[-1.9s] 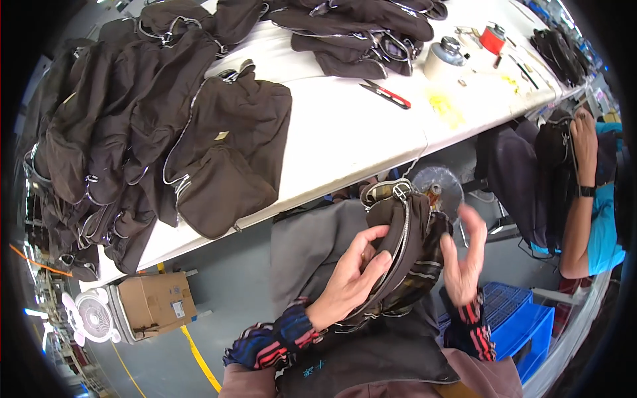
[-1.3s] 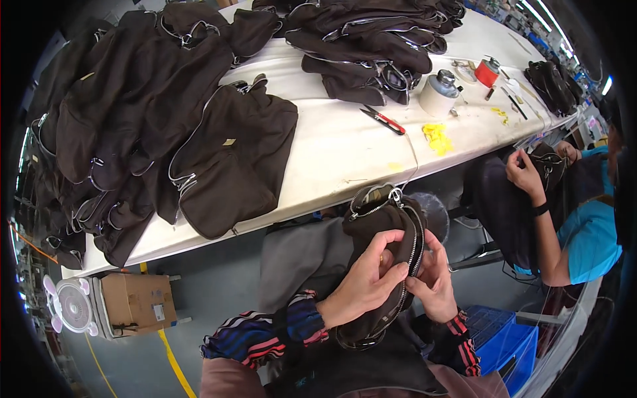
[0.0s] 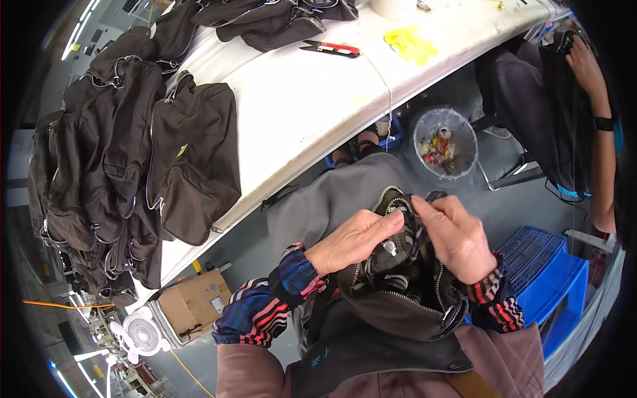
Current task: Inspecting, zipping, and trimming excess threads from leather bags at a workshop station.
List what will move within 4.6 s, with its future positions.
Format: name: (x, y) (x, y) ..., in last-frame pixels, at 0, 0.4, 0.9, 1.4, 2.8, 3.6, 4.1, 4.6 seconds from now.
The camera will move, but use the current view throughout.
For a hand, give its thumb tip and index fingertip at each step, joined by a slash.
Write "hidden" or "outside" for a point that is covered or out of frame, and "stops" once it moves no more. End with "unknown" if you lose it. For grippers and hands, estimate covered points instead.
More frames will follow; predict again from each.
dark brown zippered bag with plaid lining: (403, 271) (399, 271) (397, 272) (399, 275) (400, 257) (421, 249) (416, 225) (410, 234)
left hand: (402, 211)/(384, 242) (394, 200)/(379, 235) (402, 208)/(389, 234) (407, 210)/(389, 233) (364, 189)/(391, 213) (423, 343)/(441, 311) (355, 280)/(324, 235) (382, 300)/(375, 255)
right hand: (431, 223)/(421, 199) (417, 251)/(417, 235) (408, 248)/(407, 238) (417, 247)/(410, 248) (413, 166)/(408, 156) (467, 149)/(447, 135) (511, 168)/(490, 149) (474, 199)/(484, 168)

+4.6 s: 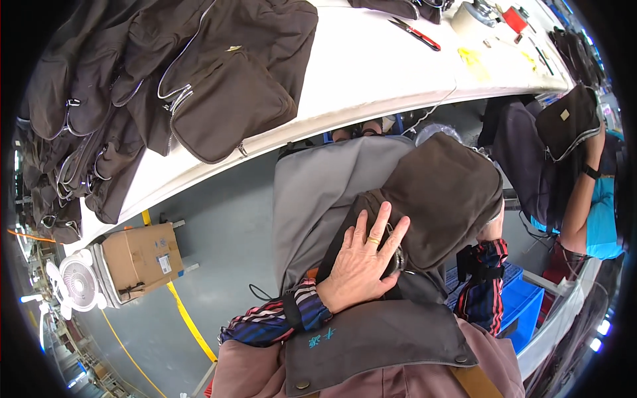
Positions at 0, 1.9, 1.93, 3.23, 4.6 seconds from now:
dark brown zippered bag with plaid lining: (423, 214) (367, 198) (370, 198) (368, 196) (325, 195)
left hand: (393, 273)/(408, 220) (357, 231)/(365, 215) (357, 232)/(365, 215) (354, 232)/(365, 214) (249, 220)/(255, 198)
right hand: (475, 200)/(487, 179) (402, 151)/(406, 151) (404, 163)/(407, 161) (450, 160)/(445, 159) (374, 201)/(377, 195)

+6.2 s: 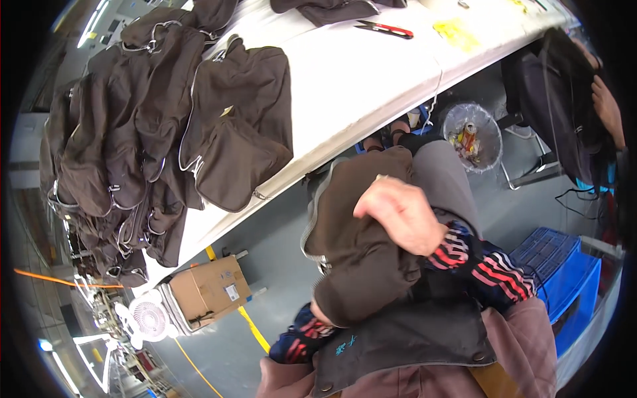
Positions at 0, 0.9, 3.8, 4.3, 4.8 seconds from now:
dark brown zippered bag with plaid lining: (360, 239) (381, 251) (397, 207) (380, 208) (364, 208)
left hand: (353, 272)/(364, 265) (368, 288)/(369, 271) unknown
right hand: (377, 200)/(370, 209) (358, 211)/(371, 223) (454, 237)/(456, 240) (439, 231)/(427, 187) (397, 231)/(363, 194)

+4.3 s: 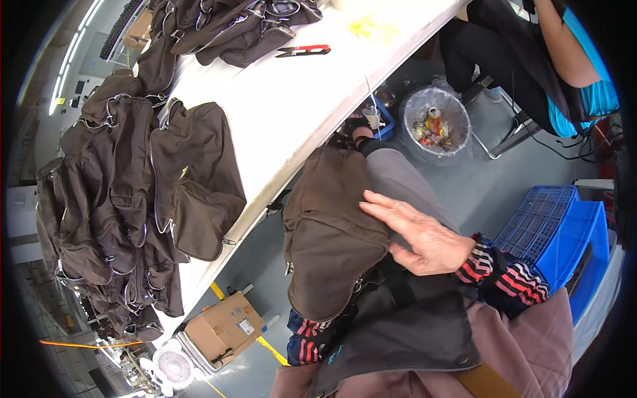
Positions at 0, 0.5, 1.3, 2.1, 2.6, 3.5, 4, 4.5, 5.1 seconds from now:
dark brown zippered bag with plaid lining: (333, 232) (320, 236) (334, 225) (329, 227) (316, 234) (335, 229) stops
red-handled thread snips: (304, 51) (304, 51) (304, 51) (304, 51) (304, 47) (410, 223) (409, 224) (409, 232) (427, 219)
right hand: (399, 240)/(369, 203) (360, 248)/(316, 223) (366, 267)/(364, 254) (418, 173)/(418, 182) (318, 46)/(306, 39) (419, 237)/(417, 212) (417, 241)/(411, 215) (415, 247)/(414, 221) (427, 236)/(427, 209)

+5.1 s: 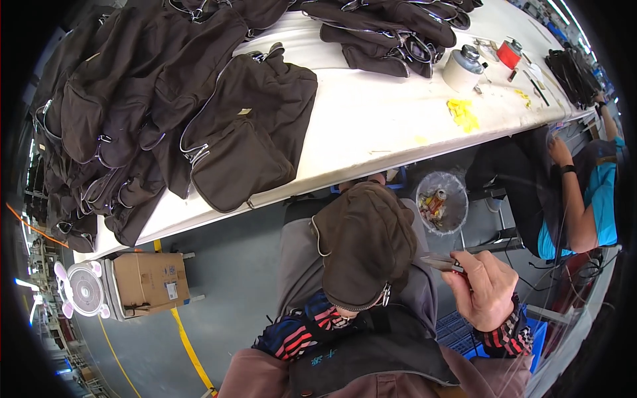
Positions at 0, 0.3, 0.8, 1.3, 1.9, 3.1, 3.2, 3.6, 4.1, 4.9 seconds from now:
dark brown zippered bag with plaid lining: (364, 245) (365, 245) (367, 247) (368, 245) (362, 252) (363, 275) (367, 276) (363, 275) (356, 267) (376, 258)
red-handled thread snips: (446, 265) (441, 266) (440, 270) (438, 274) (413, 61) (383, 98) stops
left hand: (361, 227)/(386, 208) (367, 230)/(391, 212) (375, 235)/(395, 220) (382, 239)/(398, 226) (374, 286)/(391, 266) (346, 352)/(362, 325) (351, 349)/(366, 327) (356, 342)/(375, 331) (341, 314)/(358, 295) (403, 275)/(398, 275)
right hand: (449, 275)/(463, 254) (444, 279)/(457, 257) (446, 284)/(461, 261) (451, 285)/(463, 266) (428, 98)/(437, 84) (395, 249)/(405, 267) (399, 254)/(410, 269) (392, 313)/(393, 294) (385, 288)/(389, 289) (415, 265)/(416, 269)

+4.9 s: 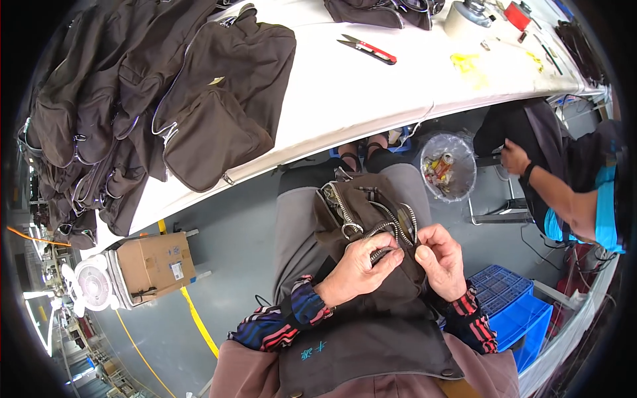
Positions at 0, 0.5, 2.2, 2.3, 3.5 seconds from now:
dark brown zippered bag with plaid lining: (370, 234) (343, 245) (345, 233) (346, 232) (335, 242)
red-handled thread snips: (368, 49) (368, 49) (368, 49) (368, 49) (407, 267)
left hand: (401, 254)/(397, 253) (352, 278)/(344, 267) (349, 257)/(348, 257) (352, 260)/(351, 259) (364, 259)/(362, 258)
right hand: (416, 243)/(417, 247) (372, 255)/(374, 267) (363, 257)/(362, 262) (368, 256)/(366, 255) (417, 277)/(418, 257)

